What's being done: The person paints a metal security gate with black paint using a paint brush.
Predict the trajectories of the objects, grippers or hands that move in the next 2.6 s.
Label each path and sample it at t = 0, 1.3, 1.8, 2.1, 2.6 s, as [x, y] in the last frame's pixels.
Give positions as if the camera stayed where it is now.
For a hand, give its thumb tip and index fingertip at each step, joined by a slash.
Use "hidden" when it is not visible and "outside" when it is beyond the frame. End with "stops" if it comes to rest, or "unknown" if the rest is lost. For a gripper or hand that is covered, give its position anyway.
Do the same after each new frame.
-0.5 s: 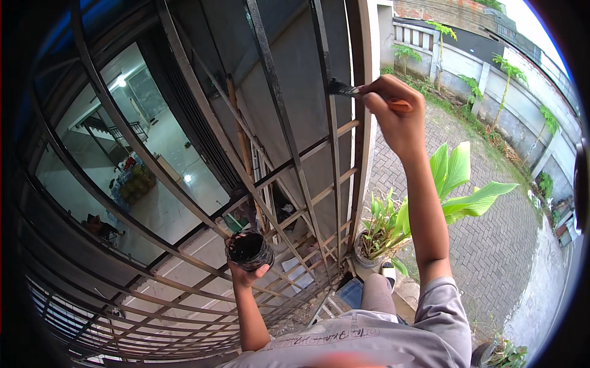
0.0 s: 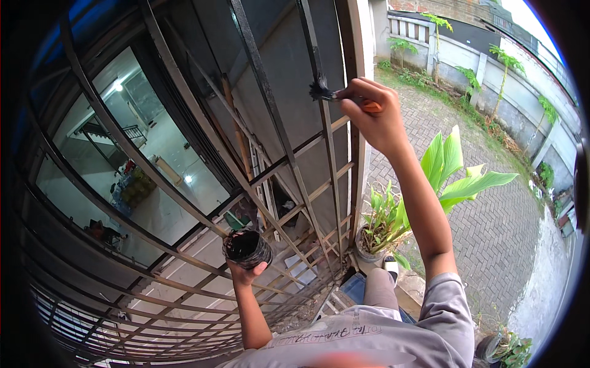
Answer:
paint brush with orange handle: [343, 97] [350, 71] [350, 52] [337, 53] [339, 45]
right hand: [347, 102]/[350, 99] [348, 83]/[349, 75] [346, 58]/[350, 59] [342, 57]/[344, 56] [343, 48]/[346, 46]

